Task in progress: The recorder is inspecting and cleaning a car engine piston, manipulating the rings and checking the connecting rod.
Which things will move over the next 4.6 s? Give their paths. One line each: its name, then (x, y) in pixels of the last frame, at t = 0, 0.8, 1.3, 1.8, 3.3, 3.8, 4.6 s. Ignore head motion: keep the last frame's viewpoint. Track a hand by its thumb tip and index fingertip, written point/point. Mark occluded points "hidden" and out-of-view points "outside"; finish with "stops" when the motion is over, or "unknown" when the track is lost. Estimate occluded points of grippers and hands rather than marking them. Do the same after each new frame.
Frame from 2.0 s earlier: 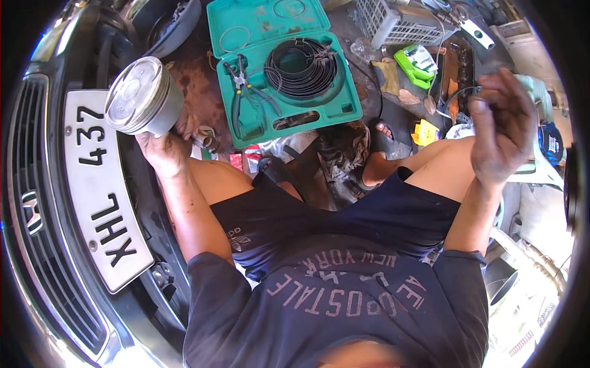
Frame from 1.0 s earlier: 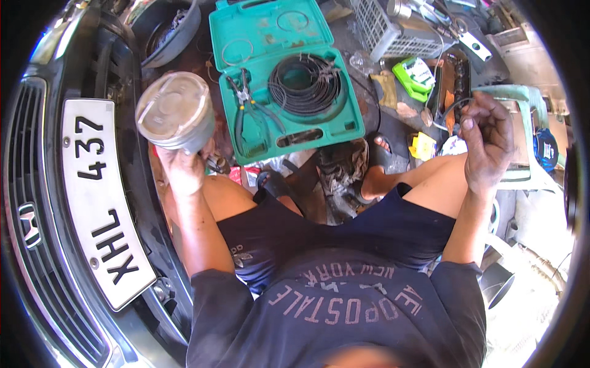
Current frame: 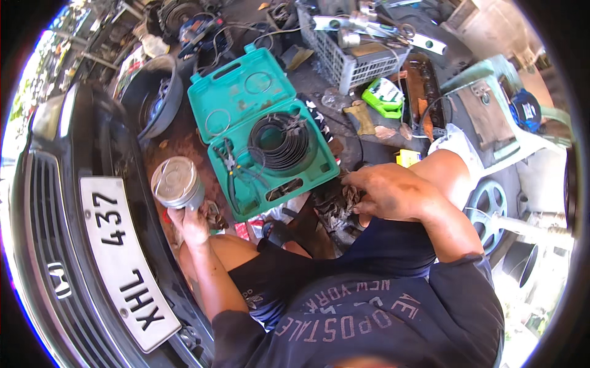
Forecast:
silver piston with connecting rod: (181, 186) (183, 176) (167, 169) (166, 168) (156, 169) stops
white cloth with blue Hilfiger band: hidden hidden (441, 232) (441, 232) (484, 237) (447, 226) hidden
left hand: (191, 193)/(191, 189) (193, 187)/(189, 178) (178, 174)/(184, 170) (171, 171)/(175, 180) (164, 172)/(167, 180) (162, 173)/(167, 188) (160, 179)/(171, 175)
right hand: (363, 208)/(352, 183) (382, 167)/(375, 140) (466, 222)/(474, 213) (413, 240)/(411, 242) (495, 250)/(500, 250) (448, 242)/(453, 241) (509, 176)/(516, 169)

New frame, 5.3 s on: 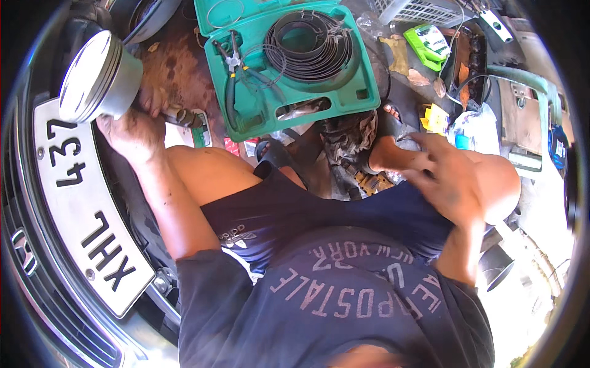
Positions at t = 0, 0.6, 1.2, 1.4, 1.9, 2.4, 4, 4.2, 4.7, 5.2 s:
silver piston with connecting rod: (106, 81) (99, 94) (104, 81) (102, 80) (124, 66) (139, 54) (154, 64) (155, 65) (151, 68) (143, 59)
dark greasy rag: (348, 136) (349, 134) (337, 160) (336, 161) (333, 173) stops
left hand: (109, 89)/(130, 79) (111, 96)/(130, 80) (104, 98)/(131, 76) (108, 94)/(132, 73) (135, 76)/(147, 68) (142, 67)/(146, 56) (169, 72)/(172, 54) (168, 73)/(170, 59) (164, 78)/(165, 66) (161, 57)/(171, 58)
right hand: (413, 168)/(417, 137) (348, 161)/(347, 157) (335, 186)/(335, 183) (339, 154)/(341, 147) (305, 164)/(305, 154) (301, 61)/(286, 29) (339, 178)/(335, 166) (337, 181)/(332, 168) (320, 184)/(331, 169) (353, 174)/(340, 160)

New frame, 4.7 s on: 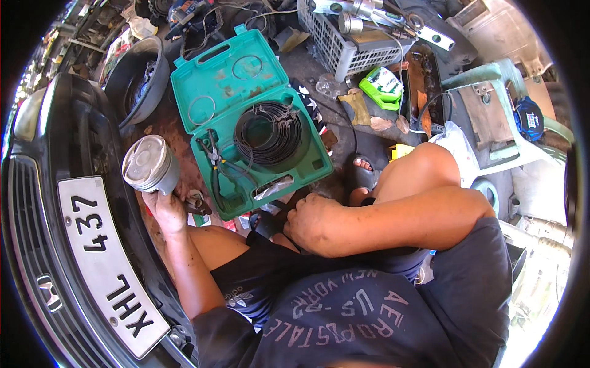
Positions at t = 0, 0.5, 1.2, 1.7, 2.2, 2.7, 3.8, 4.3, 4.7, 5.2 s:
silver piston with connecting rod: (153, 167) (146, 160) (168, 156) (173, 148) (249, 107) (271, 78) (306, 33) (311, 33) (294, 56) (242, 146)
left hand: (164, 175)/(163, 165) (159, 159)/(166, 159) (174, 160)/(188, 156) (188, 145)/(202, 141) (253, 152)/(256, 136) (163, 170)/(162, 163) (186, 292)/(183, 280) (275, 295)/(271, 290) (244, 276)/(238, 270) (236, 247)/(208, 225)
right hand: (297, 244)/(305, 230) (320, 231)/(309, 222) (253, 210)/(234, 195) (268, 206)/(242, 187) (266, 149)/(258, 133) (272, 108)/(275, 112) (320, 20)/(310, 47) (335, 30)/(322, 48) (315, 51)/(312, 52) (256, 177)/(250, 154)

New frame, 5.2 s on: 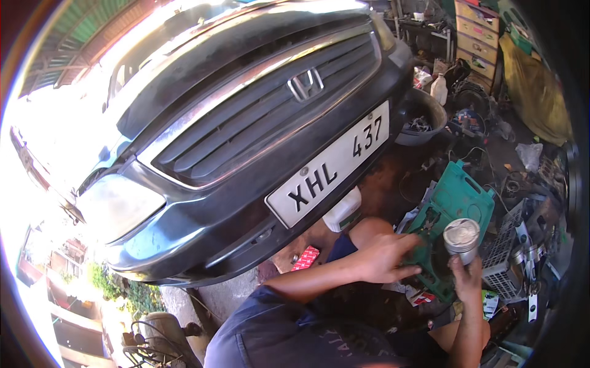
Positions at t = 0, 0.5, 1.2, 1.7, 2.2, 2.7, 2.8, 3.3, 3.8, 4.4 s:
silver piston with connecting rod: (462, 242) (424, 243) (403, 220) (406, 214) (403, 214) (401, 205) (400, 206) (402, 191) (390, 174) (387, 176)
yellow corded drill: hidden hidden hidden hidden hidden hidden hidden (373, 363) (376, 366) outside
left hand: (416, 267)/(418, 243) (434, 256)/(445, 231) (413, 229)/(427, 207) (413, 223)/(429, 201) (411, 224)/(427, 201) (407, 215)/(421, 196) (406, 214)/(421, 196) (408, 195)/(421, 191) (398, 179)/(408, 175) (397, 182)/(406, 183)
right hand: (454, 258)/(454, 248) (408, 267)/(436, 240) (482, 276)/(493, 257) (480, 296)/(488, 277) (484, 294)/(492, 275) (498, 362)/(512, 353) outside outside (383, 365)/outside outside

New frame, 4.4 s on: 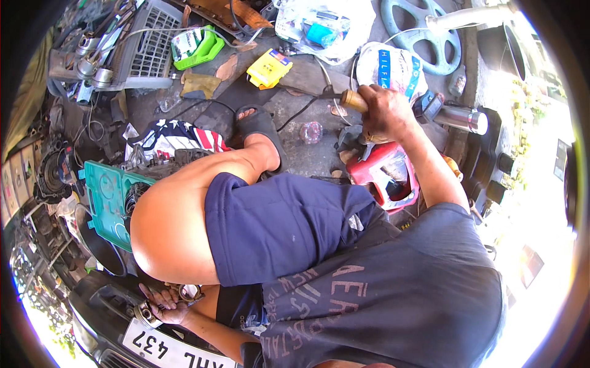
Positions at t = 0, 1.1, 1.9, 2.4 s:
silver piston with connecting rod: (150, 312) (158, 323) (162, 324) (164, 321)
yellow corded drill: (369, 115) (429, 48) (393, 31) (394, 24)
left hand: (146, 304)/(140, 282) (150, 317)/(139, 299) (156, 316)/(149, 298) (158, 315)/(152, 297)
right hand: (369, 109)/(366, 96) (426, 36)/(435, 19) (390, 21)/(398, 6) (394, 15)/outside

